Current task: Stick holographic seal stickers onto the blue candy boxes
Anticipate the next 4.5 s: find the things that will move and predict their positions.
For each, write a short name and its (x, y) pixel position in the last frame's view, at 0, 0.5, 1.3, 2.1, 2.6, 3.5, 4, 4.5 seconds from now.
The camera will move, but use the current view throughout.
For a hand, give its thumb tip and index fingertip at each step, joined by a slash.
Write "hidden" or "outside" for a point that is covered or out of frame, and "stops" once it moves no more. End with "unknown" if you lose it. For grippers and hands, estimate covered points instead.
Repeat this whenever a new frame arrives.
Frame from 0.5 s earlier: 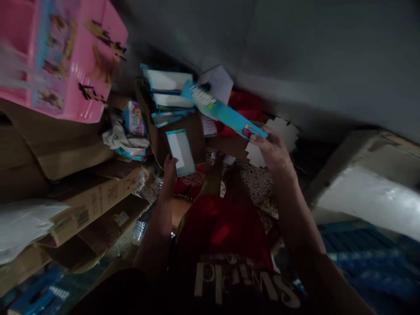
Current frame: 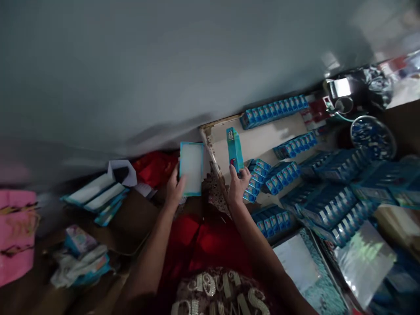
shallow blue cardboard tray: hidden (224, 139) (223, 137) (225, 136) (228, 132) (226, 134) (234, 129) (236, 125)
bunch of three blue candy boxes: (252, 116) (252, 116) (250, 118) (239, 122) (242, 123) stops
bunch of three blue candy boxes: (269, 111) (269, 111) (269, 111) (269, 111) (269, 111) (242, 126) (226, 135) (227, 130)

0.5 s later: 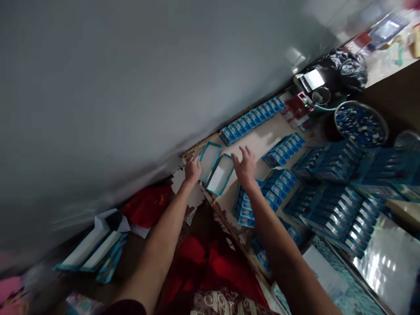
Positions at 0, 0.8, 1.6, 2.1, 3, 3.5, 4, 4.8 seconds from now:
shallow blue cardboard tray: (208, 162) (207, 160) (209, 160) (208, 159) (208, 159) (214, 154) (215, 151) (211, 157)
bunch of three blue candy boxes: (231, 132) (230, 133) (218, 143) stops
bunch of three blue candy boxes: (248, 122) (248, 122) (248, 122) (248, 122) (223, 147) (207, 162) (207, 156) (206, 159)
left hand: (197, 162)/(200, 156) (196, 162)/(196, 158) (200, 157)/(204, 152) (195, 159)/(195, 156) (190, 164)/(189, 164) (192, 166)/(197, 160) (205, 158)/(203, 154) (201, 157)/(198, 154)

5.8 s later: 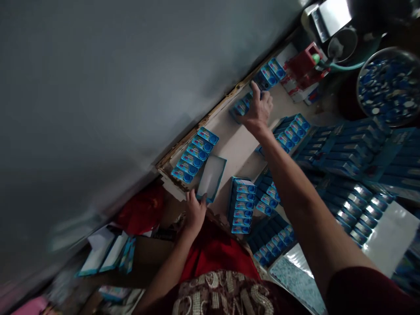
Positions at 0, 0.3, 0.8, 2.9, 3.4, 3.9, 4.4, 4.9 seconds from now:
shallow blue cardboard tray: (211, 179) (220, 172) (223, 168) (245, 167) stops
bunch of three blue candy boxes: (244, 106) (235, 155) (232, 150) (250, 170) stops
blue flip-top candy box: hidden hidden hidden (407, 284) outside (329, 286) (335, 293) (337, 292)
left hand: (204, 193)/(198, 187) (211, 177)/(213, 171) (209, 172)/(210, 164) (400, 287)/(412, 284) outside (326, 285)/(335, 283) (332, 293)/(341, 292) (334, 291)/(343, 292)
right hand: (238, 111)/(257, 86) (230, 166)/(245, 136) (230, 162)/(230, 135) (395, 313)/(390, 303) (316, 268)/(327, 264) (354, 297)/(342, 291) outside outside

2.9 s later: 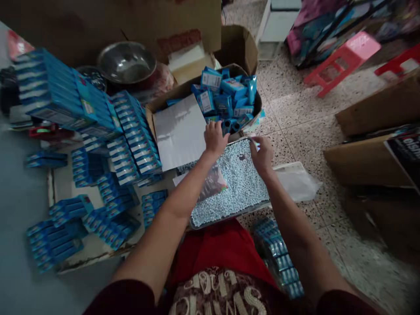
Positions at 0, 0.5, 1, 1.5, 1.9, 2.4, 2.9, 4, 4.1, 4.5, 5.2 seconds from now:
blue flip-top candy box: (223, 128) (214, 145) (211, 187) (226, 183) (230, 180) (222, 179) (214, 184) (229, 181) stops
left hand: (228, 133)/(222, 125) (215, 154)/(207, 144) (210, 189)/(210, 181) (226, 186)/(228, 178) (230, 182)/(232, 175) (223, 181)/(224, 172) (213, 187)/(213, 179) (227, 184)/(229, 177) stops
right hand: (250, 146)/(249, 142) (230, 178)/(236, 164) (233, 170)/(232, 174) (246, 169)/(242, 178) (253, 169)/(244, 175) (228, 160)/(232, 152) (228, 170)/(230, 172) (253, 177)/(241, 181) (247, 185)/(240, 184) (229, 191)/(228, 182) (252, 169)/(243, 175)

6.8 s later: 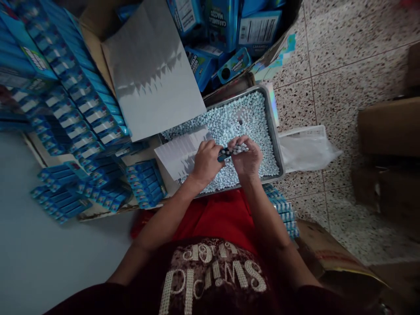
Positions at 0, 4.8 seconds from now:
blue flip-top candy box: (224, 154) (17, 213)
left hand: (220, 158)/(223, 151) (16, 212)/(16, 213)

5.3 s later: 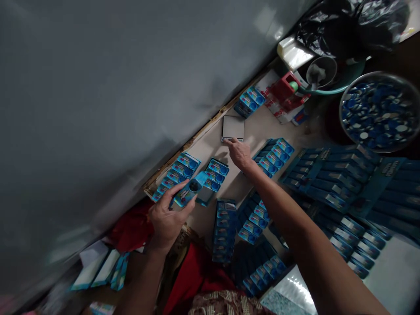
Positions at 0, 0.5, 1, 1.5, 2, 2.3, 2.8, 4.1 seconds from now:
blue flip-top candy box: (188, 192) (189, 190) (214, 131) (232, 116) (231, 114) (235, 116) (237, 124) (236, 123)
left hand: (192, 194)/(185, 184) (194, 190)/(187, 181) (216, 135)/(215, 122) (230, 120)/(233, 112) (230, 116)/(235, 110) (231, 120)/(238, 112) (234, 127)/(241, 120) (221, 133)/(222, 121)
right hand: (230, 146)/(222, 141) (231, 142)/(225, 138) (243, 151)/(244, 145) (248, 148)/(248, 146) stops

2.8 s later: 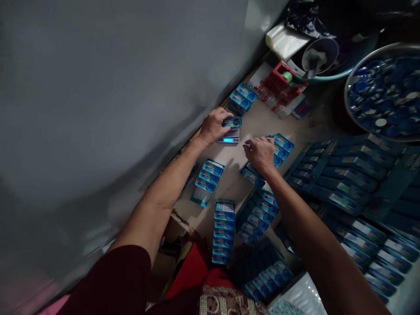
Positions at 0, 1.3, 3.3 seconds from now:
blue flip-top candy box: (231, 123) (230, 122) outside
left hand: (227, 126)/(233, 118) (216, 134)/(216, 121) outside
right hand: (245, 146)/(245, 145) (246, 145)/(245, 145) outside

